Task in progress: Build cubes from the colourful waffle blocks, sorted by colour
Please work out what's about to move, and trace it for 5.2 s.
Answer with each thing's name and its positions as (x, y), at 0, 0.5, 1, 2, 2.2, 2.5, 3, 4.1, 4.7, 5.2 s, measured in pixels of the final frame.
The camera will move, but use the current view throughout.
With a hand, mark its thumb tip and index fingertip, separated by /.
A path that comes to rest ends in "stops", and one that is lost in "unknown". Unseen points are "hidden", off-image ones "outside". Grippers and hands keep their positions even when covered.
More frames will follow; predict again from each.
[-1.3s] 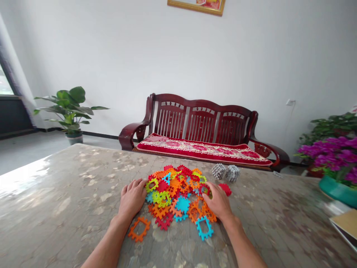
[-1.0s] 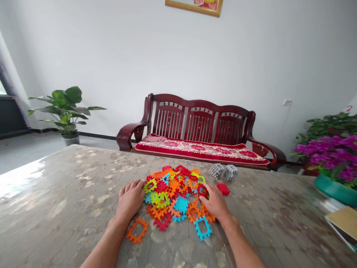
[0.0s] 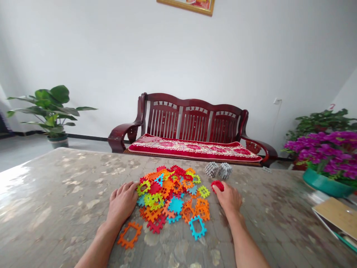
red waffle block: hidden hidden hidden hidden (190, 187) (190, 187) (192, 187) (189, 187) (186, 195) (186, 195)
right hand: (215, 185)/(221, 184) (216, 187)/(222, 182) (212, 185)/(212, 180) (193, 192)/(190, 192) (194, 192)/(191, 188) (195, 192)/(194, 187) (196, 190)/(198, 183) (195, 190)/(194, 193) (193, 195)/(191, 191) (188, 200)/(185, 188)

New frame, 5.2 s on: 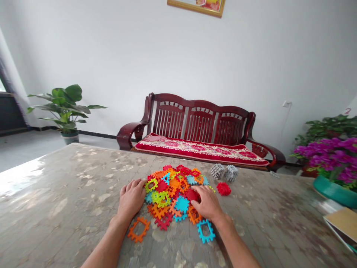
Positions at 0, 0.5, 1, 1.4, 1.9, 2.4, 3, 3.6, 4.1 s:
red waffle block: (192, 195) (193, 194) (225, 186) stops
solid blue waffle block: (182, 204) (182, 204) (182, 204) (182, 204) (182, 204) (182, 204) (182, 204) (180, 198) (188, 201)
right hand: (194, 200)/(191, 188) (194, 197)/(191, 187) (225, 186)/(228, 179) (226, 187)/(230, 181) (223, 188)/(228, 183) (223, 186)/(228, 180) (195, 195)/(191, 193) (184, 209)/(180, 203) (192, 194)/(194, 204)

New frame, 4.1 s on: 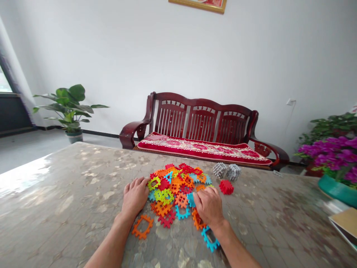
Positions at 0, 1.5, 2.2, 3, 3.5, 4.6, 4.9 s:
red window waffle block: (186, 189) (187, 193) (190, 195) (206, 193) (208, 194) (210, 193) (225, 179)
right hand: (195, 193)/(197, 202) (194, 197)/(190, 189) (193, 197)/(190, 196) (209, 186)/(205, 185) (210, 189)/(206, 182) (209, 196)/(210, 188) (222, 181)/(224, 175)

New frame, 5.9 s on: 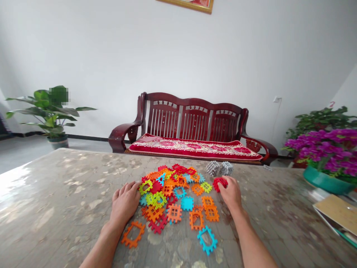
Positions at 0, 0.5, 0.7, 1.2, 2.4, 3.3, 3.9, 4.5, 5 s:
red window waffle block: (158, 224) (158, 224) (158, 224) (158, 224) (158, 224) (158, 224) (169, 223) (167, 232) (173, 216)
solid blue waffle block: (187, 203) (187, 203) (187, 203) (187, 203) (182, 204) (181, 194) (184, 193) stops
blue waffle frame block: (207, 240) (207, 240) (207, 240) (207, 240) (207, 242) (200, 227) (193, 215) stops
right hand: (220, 182)/(221, 177) (215, 180)/(212, 178) (207, 183)/(203, 182) (196, 191)/(193, 185) (185, 201)/(186, 184) (177, 215)/(174, 197) (169, 231)/(170, 228) (166, 244)/(162, 232) (172, 223)/(167, 207)

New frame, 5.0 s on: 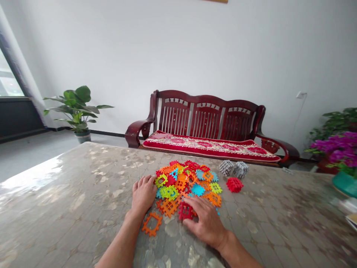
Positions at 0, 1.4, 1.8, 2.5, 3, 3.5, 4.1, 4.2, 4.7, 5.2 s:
red window waffle block: (187, 211) (200, 189) (204, 187) (195, 193) (194, 193) (203, 187) (233, 181) stops
right hand: (187, 218)/(182, 202) (208, 194)/(202, 188) (209, 189)/(207, 189) (200, 201)/(196, 188) (199, 198)/(195, 189) (207, 193)/(206, 182) (231, 184)/(235, 178) (233, 184)/(237, 179) (239, 184)/(243, 181) (238, 184)/(242, 180)

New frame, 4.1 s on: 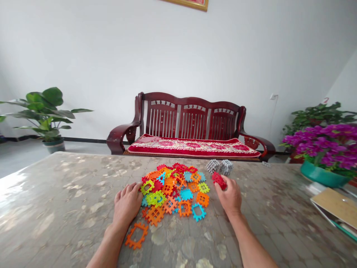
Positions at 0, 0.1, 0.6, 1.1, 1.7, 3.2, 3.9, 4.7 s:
right hand: (217, 183)/(221, 176) (219, 182)/(223, 177) (224, 182)/(228, 178) (224, 181)/(228, 178) (222, 183)/(226, 178) (189, 197)/(184, 195) (185, 201)/(182, 202) (178, 197)/(174, 200)

